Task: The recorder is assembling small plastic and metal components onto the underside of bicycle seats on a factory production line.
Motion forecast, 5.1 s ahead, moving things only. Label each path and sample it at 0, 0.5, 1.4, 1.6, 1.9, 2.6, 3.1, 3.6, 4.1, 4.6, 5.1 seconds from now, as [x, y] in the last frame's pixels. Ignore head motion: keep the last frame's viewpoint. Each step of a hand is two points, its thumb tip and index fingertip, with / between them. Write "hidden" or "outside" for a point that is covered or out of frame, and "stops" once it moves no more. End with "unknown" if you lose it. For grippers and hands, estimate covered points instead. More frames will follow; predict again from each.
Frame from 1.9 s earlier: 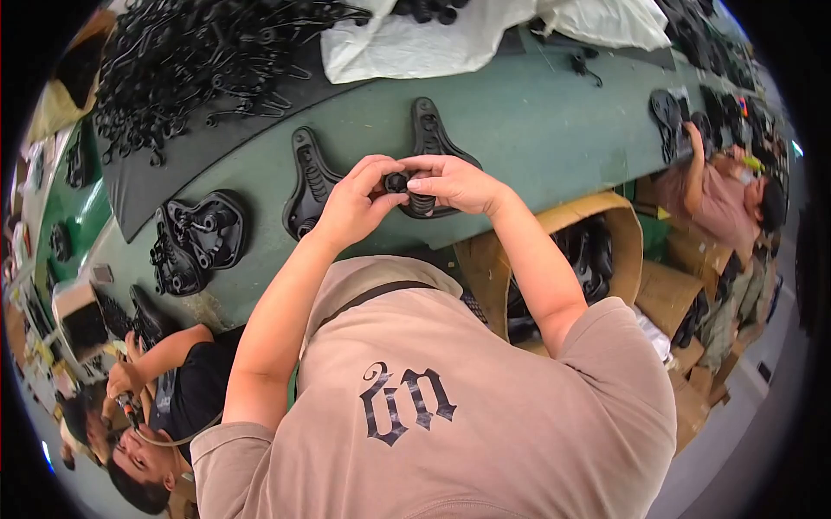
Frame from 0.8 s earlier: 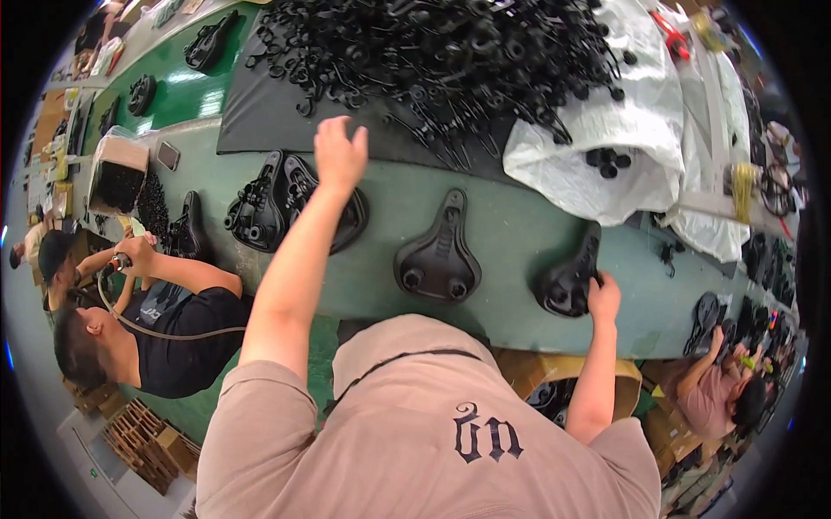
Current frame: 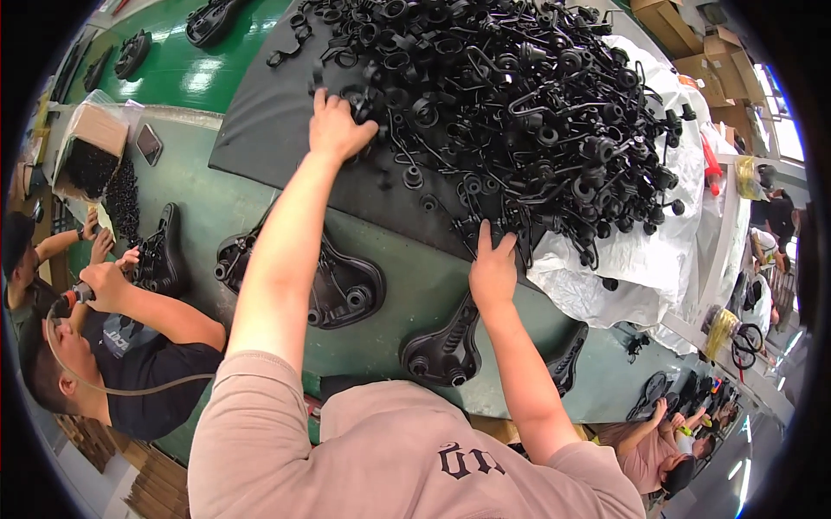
black wire saddle rail with clamp: [478, 234] [488, 285] [499, 337] [501, 339] [498, 338] [498, 354] [507, 359] [486, 328] [452, 329] [456, 316] [443, 348]
black double-ring plastic bracket: hidden [402, 200] [430, 320] [394, 337] [364, 320] [381, 344] [365, 357] [415, 358] hidden hidden hidden
left hand: [367, 125]/[342, 105] [414, 214]/[389, 204] [415, 323]/[406, 317] [392, 343]/[381, 333] [356, 334]/[350, 328] [361, 343]/[380, 329] [336, 360]/[348, 343] [408, 370]/[424, 354] [419, 367]/[433, 347] [448, 322]/[435, 311] [428, 358]/[429, 349]
right hand: [485, 258]/[491, 223] [521, 300]/[518, 284] [499, 371]/[518, 348] [501, 370]/[521, 349] [496, 376]/[500, 367] [490, 368]/[523, 355] [501, 359]/[517, 344] [484, 310]/[478, 321] [440, 337]/[469, 318] [443, 326]/[473, 306] [464, 338]/[457, 346]

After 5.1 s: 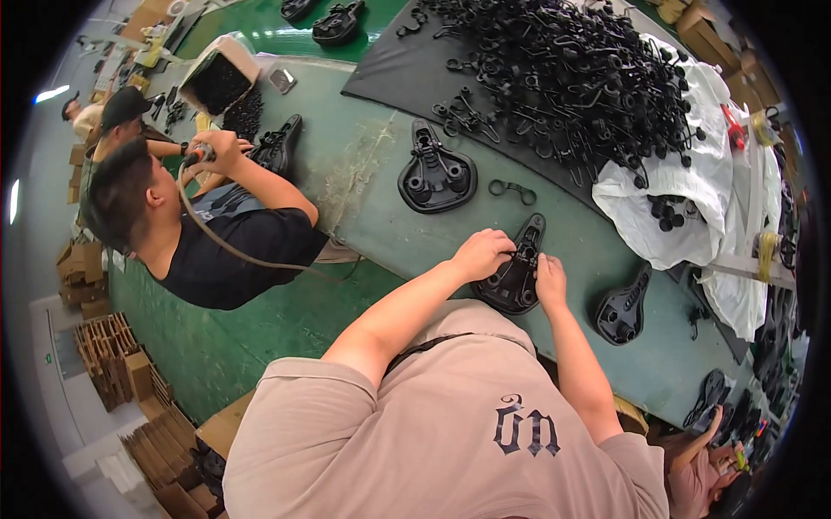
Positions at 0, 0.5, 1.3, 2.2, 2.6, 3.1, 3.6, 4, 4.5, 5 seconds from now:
black bicycle saddle: [515, 270] [515, 272] [461, 229] [393, 187] stops
black bicycle saddle: [623, 309] [623, 309] [596, 313] [530, 255] [530, 255] [530, 255] [532, 256] [525, 245] [532, 250] [532, 249]
black wire saddle rail with clamp: [521, 259] [519, 265] [458, 222] [391, 178] stops
black wire saddle rail with clamp: hidden hidden hidden [574, 155] [590, 177] [596, 280] [604, 286] [600, 292] [598, 282] [591, 259]
black double-ring plastic bracket: [512, 191] [512, 191] [512, 191] [515, 191] [479, 221] [496, 228] [514, 271] [503, 254] stops
black rubber saddle spring: hidden hidden [580, 313] [509, 266] [509, 266] [509, 266] hidden hidden hidden hidden
left hand: [508, 260]/[509, 252] [509, 255]/[507, 248] [433, 226]/[435, 212] [495, 203]/[501, 181] [464, 217]/[459, 226] [486, 234]/[489, 213] [503, 278]/[514, 258] [487, 260]/[500, 241] [490, 266]/[506, 250] [493, 269]/[507, 252]
right hand: [540, 253]/[532, 269] [535, 257]/[533, 268] [608, 316]/[614, 314] [556, 181]/[570, 172] [602, 197]/[611, 206] [602, 279]/[609, 278] [549, 290]/[563, 290] [567, 324]/[583, 319] [569, 317]/[583, 314] [583, 243]/[580, 248]

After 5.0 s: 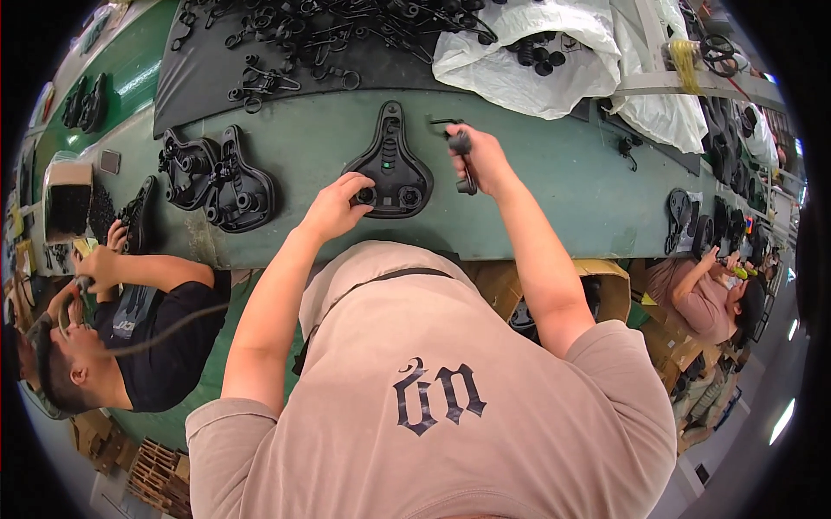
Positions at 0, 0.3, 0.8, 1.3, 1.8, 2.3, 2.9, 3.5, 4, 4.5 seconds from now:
black bicycle saddle: [390, 171] [389, 172] [380, 161] [382, 165] [282, 180] [245, 170] stops
black wire saddle rail with clamp: [458, 149] [424, 127] [379, 140] [377, 146] [273, 179] [235, 163] stops
left hand: [366, 210]/[370, 185] [367, 212]/[373, 186] [372, 179]/[354, 151] [367, 143]/[357, 151] [271, 192]/[273, 203] [303, 210]/[313, 212] [372, 240]/[369, 235] [424, 263]/[421, 255] [515, 308]/[504, 296] [516, 288]/[492, 277]
right hand: [448, 133]/[450, 138] [420, 111]/[415, 121] [374, 156]/[400, 126] [399, 148]/[417, 123] [453, 224]/[457, 218] [544, 251]/[547, 243] [498, 308]/[502, 309] [490, 322]/[495, 320] [549, 376]/[548, 384] [546, 370]/[537, 365]

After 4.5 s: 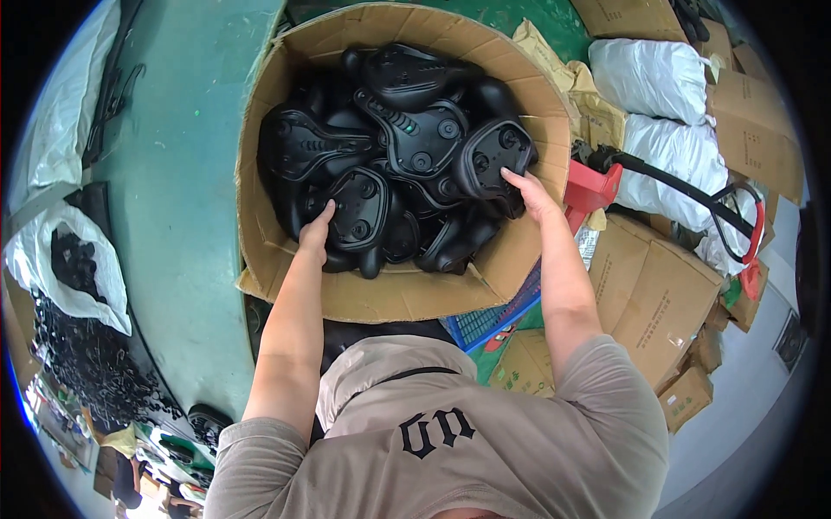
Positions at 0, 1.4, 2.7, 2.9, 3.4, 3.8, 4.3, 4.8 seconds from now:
black bicycle saddle: [357, 210] [317, 164] [359, 246] [334, 293] [209, 381] [197, 367] stops
black bicycle saddle: [495, 158] [395, 112] [364, 142] [302, 169] [151, 295] stops
black bicycle saddle: [419, 132] [402, 171] hidden hidden [204, 317] [161, 245] stops
left hand: [333, 203]/[324, 219] [300, 166]/[261, 158] [321, 246]/[310, 240] [284, 302]/[269, 292] [199, 376]/[190, 373] [142, 340]/[134, 336] [114, 216]/[108, 211] [63, 204]/[57, 202]
right hand: [501, 169]/[496, 168] [405, 115]/[416, 87] [396, 174]/[375, 162] [334, 207]/[319, 196] [209, 300]/[197, 279] [144, 226]/[144, 222] [81, 248]/[73, 257] [56, 213]/[57, 211]

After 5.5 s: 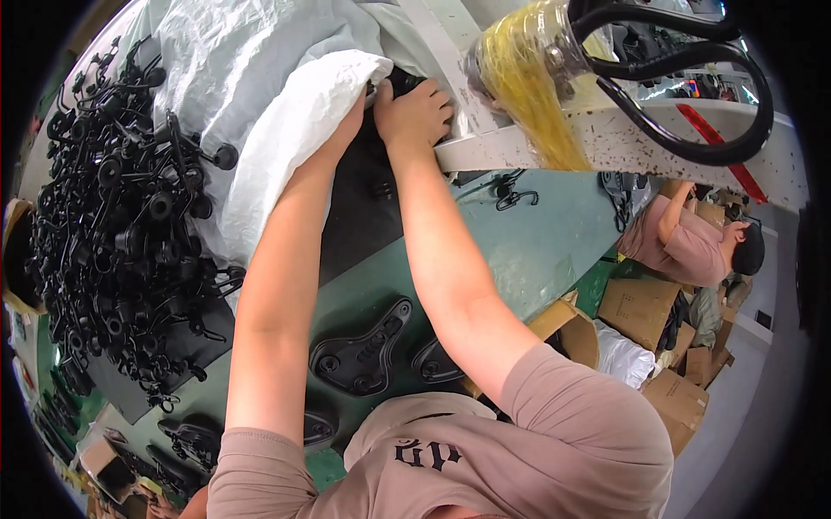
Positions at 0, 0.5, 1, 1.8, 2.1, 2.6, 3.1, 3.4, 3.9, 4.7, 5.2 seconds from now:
black bicycle saddle: [318, 426] [318, 426] [318, 426] [318, 426] [318, 426] [318, 426] [318, 426] [318, 426] [318, 426] [318, 426] [289, 417]
handful of black rubber springs: hidden hidden hidden hidden hidden hidden hidden [360, 209] [359, 283] stops
black rubber saddle spring: hidden hidden hidden hidden hidden hidden hidden hidden [350, 319] [301, 398] [286, 448]
black rubber saddle spring: hidden hidden hidden hidden hidden hidden hidden hidden hidden [354, 354] [319, 439]
left hand: [364, 79]/[351, 62] [356, 75]/[343, 66] [361, 119]/[363, 85] [393, 119]/[393, 98] [382, 123]/[380, 99] [369, 128]/[362, 104] [388, 161]/[369, 119] [374, 263]/[346, 228] [361, 329]/[346, 304] [312, 400]/[292, 385] [293, 446]/[281, 438]
right hand: [379, 90]/[435, 86] [348, 161]/[370, 130] [440, 78]/[461, 76] [459, 50]/[475, 52] [450, 55]/[466, 51] [440, 63]/[449, 51] [387, 121]/[397, 105] [342, 213]/[348, 191] [438, 226]/[457, 208] [357, 361]/[339, 338] [324, 439]/[313, 433]

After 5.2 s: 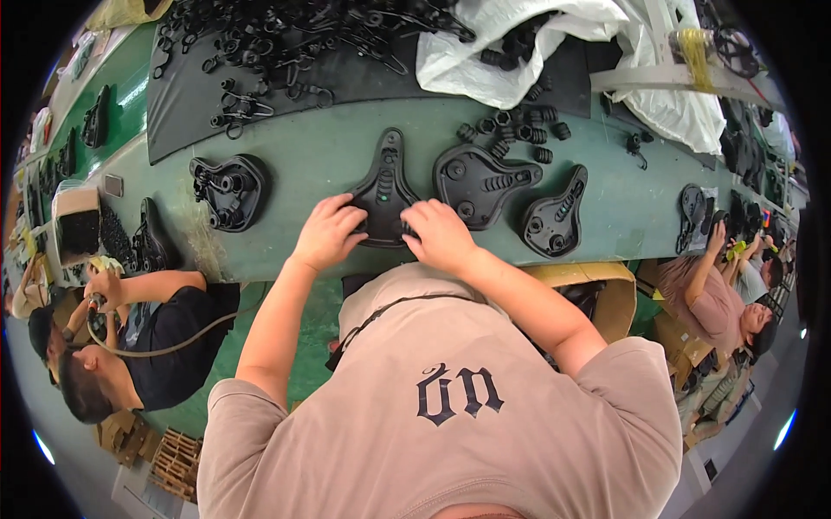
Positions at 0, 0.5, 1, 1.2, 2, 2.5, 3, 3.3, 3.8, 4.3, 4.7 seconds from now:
black bicycle saddle: [384, 197] [397, 203] [348, 186] [348, 186] [348, 186] [348, 186] [348, 186] [348, 186] [348, 186] [355, 187] [353, 182]
black wire saddle rail with clamp: [241, 106] [241, 106] [241, 106] [243, 104] [358, 258] [365, 370] [337, 308] [375, 219] [435, 211] [387, 151] [354, 165]
black double-ring plastic bracket: [235, 125] [235, 125] [235, 125] [244, 129] [278, 179] [278, 179] [278, 179] [278, 179] [296, 181] [330, 207] hidden
black rubber saddle spring: [356, 226] [321, 208] [321, 208] [321, 208] [321, 208] [321, 208] [321, 208] [321, 208] [321, 208] [327, 212] hidden
black rubber saddle spring: [410, 228] [400, 233] [376, 221] [366, 216] [366, 216] [366, 216] [366, 216] [366, 216] [366, 216] [366, 216] hidden
left hand: [359, 233]/[359, 212] [342, 201]/[339, 180] [257, 152]/[244, 146] [254, 128]/[259, 130] [318, 271]/[318, 251] [344, 376]/[327, 362] [332, 313]/[315, 303] [350, 237]/[349, 214] [274, 180]/[279, 161] [331, 222]/[335, 197] [338, 220]/[335, 187]
right hand: [407, 238]/[407, 219] [409, 245]/[400, 231] [327, 189]/[312, 169] [277, 124]/[266, 110] [405, 220]/[389, 220] [389, 358]/[408, 339] [392, 287]/[372, 231] [374, 203]/[385, 196] [429, 190]/[429, 196] [376, 137]/[384, 149] [342, 180]/[372, 144]

